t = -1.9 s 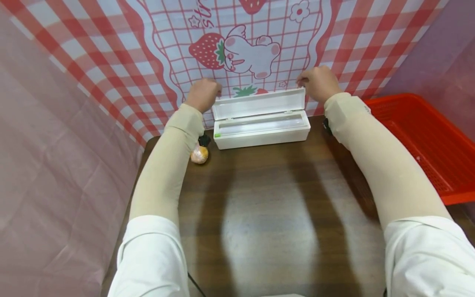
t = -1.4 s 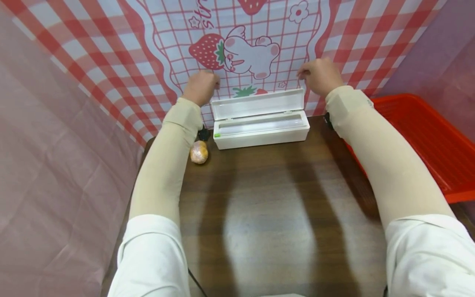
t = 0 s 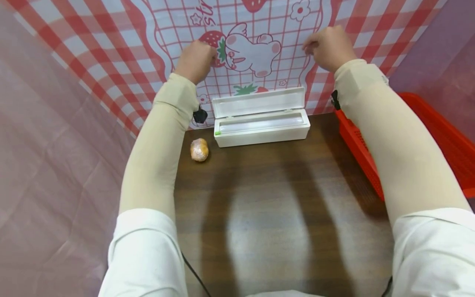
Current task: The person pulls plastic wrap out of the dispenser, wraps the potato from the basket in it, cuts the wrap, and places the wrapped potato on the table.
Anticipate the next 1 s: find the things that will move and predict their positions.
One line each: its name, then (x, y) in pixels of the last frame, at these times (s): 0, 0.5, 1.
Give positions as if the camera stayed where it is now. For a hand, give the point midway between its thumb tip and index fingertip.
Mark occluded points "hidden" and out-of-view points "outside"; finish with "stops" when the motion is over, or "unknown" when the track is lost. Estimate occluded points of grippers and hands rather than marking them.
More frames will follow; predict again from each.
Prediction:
left hand: (218, 60) (216, 50) unknown
right hand: (311, 46) (313, 34) unknown

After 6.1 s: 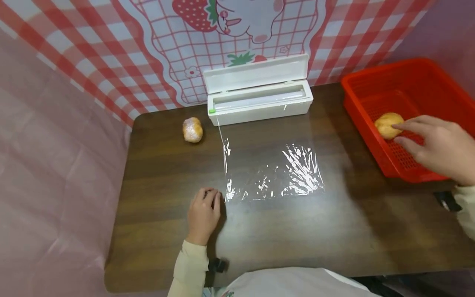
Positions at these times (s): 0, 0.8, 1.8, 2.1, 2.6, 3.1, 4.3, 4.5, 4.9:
yellow potato: (390, 125) (389, 127) (397, 108) (387, 110) (355, 122) (330, 135) (278, 153) (273, 156) (266, 162)
left hand: (222, 192) (217, 190) (219, 190) (219, 190) (219, 189) (220, 189) (223, 188) (225, 186) (262, 195)
right hand: (394, 135) (392, 123) (401, 110) (390, 114) (360, 126) (332, 139) (282, 155) (278, 158) (270, 164)

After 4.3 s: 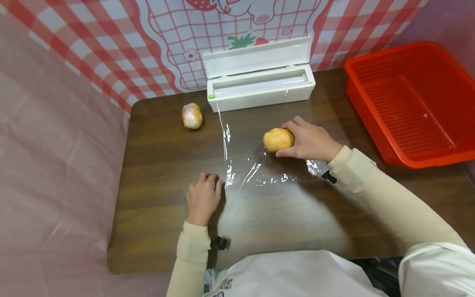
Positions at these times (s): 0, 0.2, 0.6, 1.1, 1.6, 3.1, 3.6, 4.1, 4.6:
yellow potato: (279, 140) (273, 144) (267, 150) stops
left hand: (223, 176) (225, 174) (262, 183) (269, 184) (268, 179) (259, 161) stops
right hand: (283, 142) (279, 145) (270, 152) (271, 155) (283, 159) (289, 159) (289, 152) (281, 154) (274, 154)

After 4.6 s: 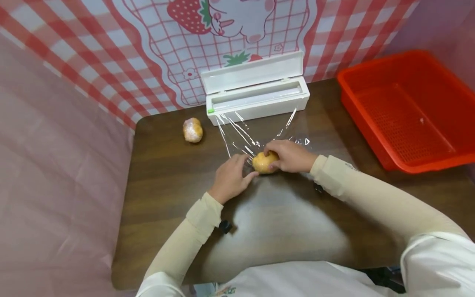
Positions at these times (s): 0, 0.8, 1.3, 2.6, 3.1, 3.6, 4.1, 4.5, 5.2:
clear plastic wrap sheet: (263, 140) (271, 141) (268, 141) (264, 138) (257, 135) (256, 134) (256, 130) stops
yellow potato: (266, 163) (266, 159) (268, 157) (264, 154) (259, 151) (264, 145) (264, 139) (262, 140) (259, 135)
left hand: (258, 167) (232, 161) (268, 163) (265, 157) (264, 152) (266, 148) (266, 144) (264, 141) (262, 135)
right hand: (271, 163) (268, 157) (267, 154) (292, 136) (265, 150) (267, 144) (267, 135) (265, 138) (264, 133)

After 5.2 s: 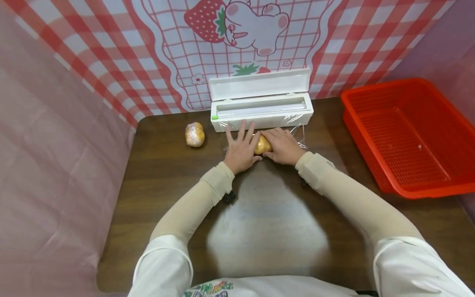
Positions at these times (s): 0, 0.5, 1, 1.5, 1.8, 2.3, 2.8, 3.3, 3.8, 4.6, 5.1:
clear plastic wrap sheet: (263, 140) (265, 139) (266, 141) (253, 139) (253, 139) (253, 139) (253, 139) (253, 139) (259, 141) (264, 141) (270, 152)
yellow potato: (262, 144) (263, 142) (264, 142) (260, 144) (260, 144) (260, 144) (260, 144) (260, 144) (260, 142) (259, 141) (263, 155)
green slide cutter: (215, 117) (215, 117) (215, 117) (215, 117) (216, 117) (219, 117) (265, 113) (303, 109) (309, 108) stops
left hand: (265, 145) (264, 142) (266, 141) (228, 117) (227, 121) (226, 121) (225, 121) (226, 121) (226, 121) (261, 142) (265, 155)
right hand: (266, 143) (268, 142) (268, 139) (241, 117) (225, 121) (231, 120) (271, 114) (307, 108) (268, 136) (263, 140) (266, 155)

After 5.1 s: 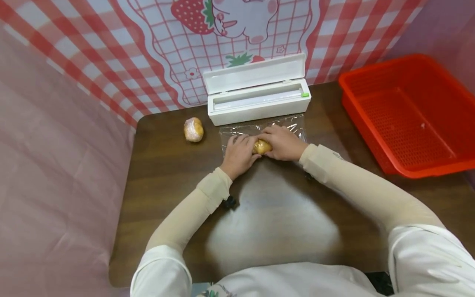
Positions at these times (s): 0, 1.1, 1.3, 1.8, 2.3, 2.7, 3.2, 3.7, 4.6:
clear plastic wrap sheet: (262, 140) (266, 175) (265, 175) (266, 173) (267, 172) (262, 165) (259, 160) (257, 153) (263, 154)
yellow potato: (261, 146) (267, 170) (266, 169) (267, 166) (268, 164) (265, 159) (264, 156) (262, 150) (267, 144)
left hand: (263, 146) (270, 169) (269, 167) (268, 159) (271, 162) (268, 159) (267, 156) (265, 152) (269, 150)
right hand: (265, 146) (269, 167) (266, 164) (265, 156) (265, 149) (268, 150) (268, 155) (265, 149) (272, 139)

